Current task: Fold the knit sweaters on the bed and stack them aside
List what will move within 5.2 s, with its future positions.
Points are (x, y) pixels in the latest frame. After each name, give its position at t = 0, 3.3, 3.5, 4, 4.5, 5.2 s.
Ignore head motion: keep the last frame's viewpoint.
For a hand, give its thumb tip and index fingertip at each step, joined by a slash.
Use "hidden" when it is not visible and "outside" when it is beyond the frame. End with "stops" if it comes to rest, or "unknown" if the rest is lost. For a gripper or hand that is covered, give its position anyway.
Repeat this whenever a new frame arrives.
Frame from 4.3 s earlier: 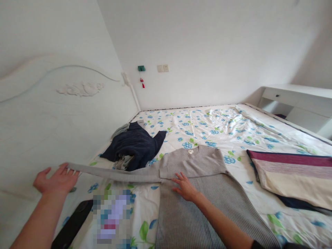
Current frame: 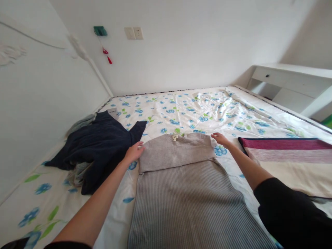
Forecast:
right hand: (209, 135)/(211, 135) (217, 161)/(218, 162) (218, 159)/(220, 161) (215, 159)/(215, 157) (216, 158)/(217, 159) (216, 154)/(217, 153)

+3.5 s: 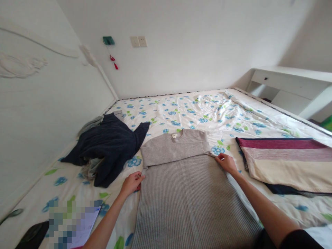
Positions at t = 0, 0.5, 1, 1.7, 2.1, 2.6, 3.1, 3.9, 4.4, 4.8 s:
gray ribbed knit sweater: (186, 187) (185, 186) (185, 185) (185, 184) (185, 183) (183, 179) (183, 178) (183, 179) (184, 200) (184, 204)
left hand: (146, 175)/(141, 179) (146, 167)/(145, 165) (141, 172)/(142, 168) (142, 164)/(140, 163) (144, 152)/(143, 151) (146, 137)/(144, 133) (138, 170)/(137, 179) unknown
right hand: (216, 157)/(218, 160) (212, 157)/(213, 155) (214, 157)/(215, 157) (214, 153)/(215, 152) (201, 140)/(202, 140) (203, 128)/(206, 127) (218, 161)/(218, 167) (219, 178)/(220, 174) (220, 173)/(224, 173) (218, 178)/(219, 177)

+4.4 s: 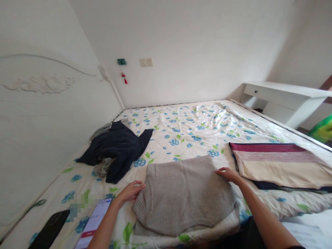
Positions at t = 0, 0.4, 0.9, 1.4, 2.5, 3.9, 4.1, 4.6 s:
left hand: (147, 186)/(144, 186) (151, 185)/(149, 182) (153, 185)/(151, 185) unknown
right hand: (214, 171)/(218, 173) (212, 175)/(213, 176) (216, 177)/(216, 180) (219, 181)/(222, 180) (177, 171)/(178, 161) (211, 185)/(212, 174) (211, 188)/(213, 177) (197, 201)/(197, 186)

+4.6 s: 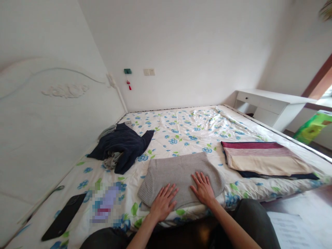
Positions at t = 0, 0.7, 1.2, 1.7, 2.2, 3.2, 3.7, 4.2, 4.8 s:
gray ribbed knit sweater: (181, 180) (182, 180) (182, 181) (182, 181) (183, 181) (180, 184) (179, 184) (180, 181) (218, 147)
left hand: (175, 203)/(179, 190) (146, 191)/(144, 193) (141, 190)/(139, 190) (156, 206)/(161, 201) (158, 210)/(160, 210) (165, 164)/(165, 159) (150, 169)/(148, 166) (153, 175)/(153, 178) (186, 145)/(185, 142)
right hand: (192, 187)/(192, 176) (218, 176)/(219, 173) (219, 180)/(221, 182) (219, 185)/(218, 182) (221, 185)/(220, 183) (185, 161)/(188, 155) (204, 159)/(207, 155) (206, 169)/(207, 167) (255, 129)/(255, 126)

